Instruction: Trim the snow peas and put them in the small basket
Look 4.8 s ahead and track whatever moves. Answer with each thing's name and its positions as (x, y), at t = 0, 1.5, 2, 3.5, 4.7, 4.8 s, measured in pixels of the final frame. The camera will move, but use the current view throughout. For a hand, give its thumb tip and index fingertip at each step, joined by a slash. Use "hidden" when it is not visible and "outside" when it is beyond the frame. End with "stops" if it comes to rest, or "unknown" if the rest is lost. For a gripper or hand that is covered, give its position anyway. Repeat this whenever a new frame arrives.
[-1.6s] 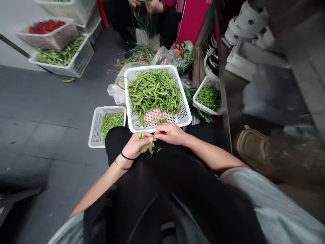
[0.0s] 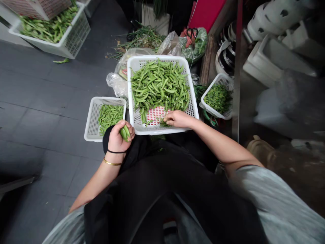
handful of snow peas: (124, 133) (152, 151) (150, 150) (115, 123) (137, 137) (141, 135)
left hand: (127, 121)/(130, 127) (159, 146)/(155, 150) (163, 155)/(159, 153) (116, 114)/(121, 119) (147, 131)/(147, 127) (151, 132)/(150, 127)
right hand: (167, 123)/(165, 123) (163, 144)/(166, 146) (159, 151)/(162, 150) (165, 124)/(163, 121) (152, 129)/(154, 131) (154, 135)/(154, 139)

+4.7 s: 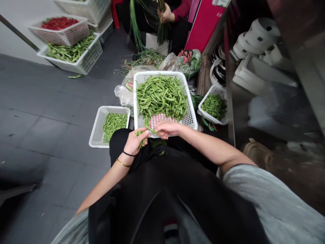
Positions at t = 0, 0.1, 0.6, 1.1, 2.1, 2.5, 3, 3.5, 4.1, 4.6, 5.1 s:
handful of snow peas: (141, 137) (145, 136) (152, 141) (151, 144) (131, 130) (146, 133) (151, 145) (150, 140) (149, 146) (152, 150) (124, 130)
left hand: (150, 132)/(149, 129) (154, 132)/(152, 129) (159, 137)/(157, 139) (161, 142)/(162, 143) (140, 127)/(137, 129) (155, 127)/(151, 131) (157, 142)/(157, 146) (155, 135)/(154, 139) (154, 143)/(154, 148) (159, 159)/(154, 159) (125, 121)/(127, 125)
right hand: (154, 131)/(156, 133) (156, 136)/(156, 139) (159, 143)/(163, 147) (164, 139)/(163, 136) (147, 117)/(150, 121) (157, 127)/(160, 129) (164, 143)/(165, 146) (156, 145)/(158, 148) (162, 138)/(164, 137) (158, 149)/(166, 152) (162, 129)/(168, 127)

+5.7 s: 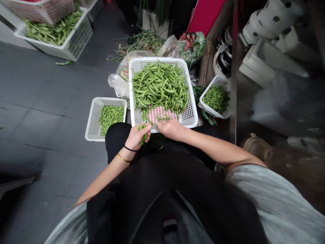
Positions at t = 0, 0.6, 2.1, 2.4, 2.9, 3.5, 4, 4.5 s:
handful of snow peas: (144, 133) (149, 142) hidden hidden hidden hidden hidden hidden
handful of snow peas: hidden hidden hidden (153, 112) (160, 145) (160, 145) (153, 128) (147, 128)
left hand: (153, 127)/(151, 129) (157, 142)/(159, 135) unknown
right hand: (158, 127)/(161, 128) (164, 138)/(163, 140) (145, 118)/(150, 119) (155, 120)/(157, 121) (163, 131)/(165, 133) (163, 133)/(164, 136) (173, 128)/(171, 125) (160, 124)/(162, 131)

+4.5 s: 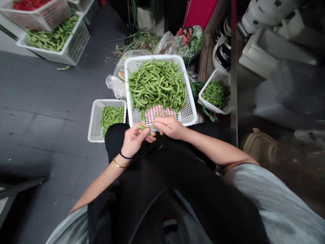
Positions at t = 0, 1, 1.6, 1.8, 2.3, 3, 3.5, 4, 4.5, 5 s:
handful of snow peas: (143, 127) (137, 128) (148, 142) (149, 143) (125, 127) (129, 128) (139, 131) (147, 144) (156, 136) (126, 130)
left hand: (150, 130)/(149, 130) (146, 123)/(147, 127) (156, 141)/(159, 139) (156, 141)/(158, 143) (124, 119)/(132, 123) (141, 126)/(141, 124) (149, 128)/(147, 131) (154, 138)/(157, 139) (155, 138)/(156, 137) (128, 123)/(131, 120)
right hand: (156, 123)/(158, 130) (152, 125)/(151, 126) (172, 121)/(173, 121) (161, 137)/(161, 134) (159, 121)/(159, 125) (152, 113)/(155, 114) (155, 137)/(161, 140) (171, 119)/(173, 125) (156, 126)/(159, 132) (161, 114)/(160, 113)

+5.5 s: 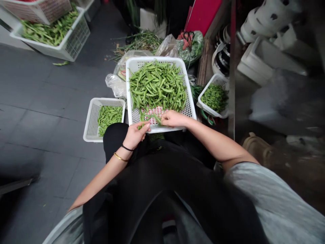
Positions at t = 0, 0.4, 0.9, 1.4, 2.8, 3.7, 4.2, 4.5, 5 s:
handful of snow peas: (142, 126) (148, 142) (149, 148) (135, 129) (141, 133) (143, 133) (147, 136) (148, 139) (150, 139)
left hand: (152, 125)/(150, 125) (154, 139)/(154, 141) (157, 142)/(155, 146) (145, 127)/(142, 127) (150, 124)/(150, 126) (150, 128)/(151, 129) (156, 131)/(153, 133) (156, 134)/(157, 135) (159, 143)/(155, 141)
right hand: (163, 123)/(164, 125) (157, 134)/(158, 136) (157, 138)/(162, 141) (158, 133)/(158, 129) (152, 123)/(150, 120) (158, 133)/(158, 135) (154, 144)/(158, 146) (164, 128)/(164, 134) (156, 137)/(157, 139)

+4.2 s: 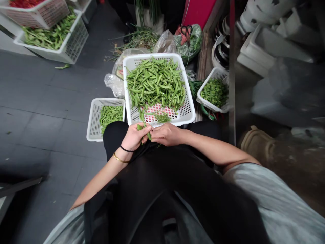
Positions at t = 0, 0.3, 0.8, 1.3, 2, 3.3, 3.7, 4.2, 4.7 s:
handful of snow peas: (144, 132) (145, 135) (147, 135) (127, 119) (114, 116) (139, 128) (135, 122) (114, 122) (125, 125)
left hand: (153, 127)/(151, 129) (152, 130)/(154, 131) (156, 139)/(152, 137) (138, 117)/(134, 114) (114, 108)/(118, 108) (146, 126)/(151, 126) (141, 121)/(140, 123) (122, 114)/(121, 115) (136, 114)/(131, 120)
right hand: (152, 140)/(156, 143) (160, 124)/(161, 130) (153, 134)/(155, 136) (146, 112)/(150, 119) (155, 117)/(155, 115) (154, 119)/(154, 113) (148, 111)/(152, 121) (143, 122)/(145, 119) (148, 115)/(151, 114)

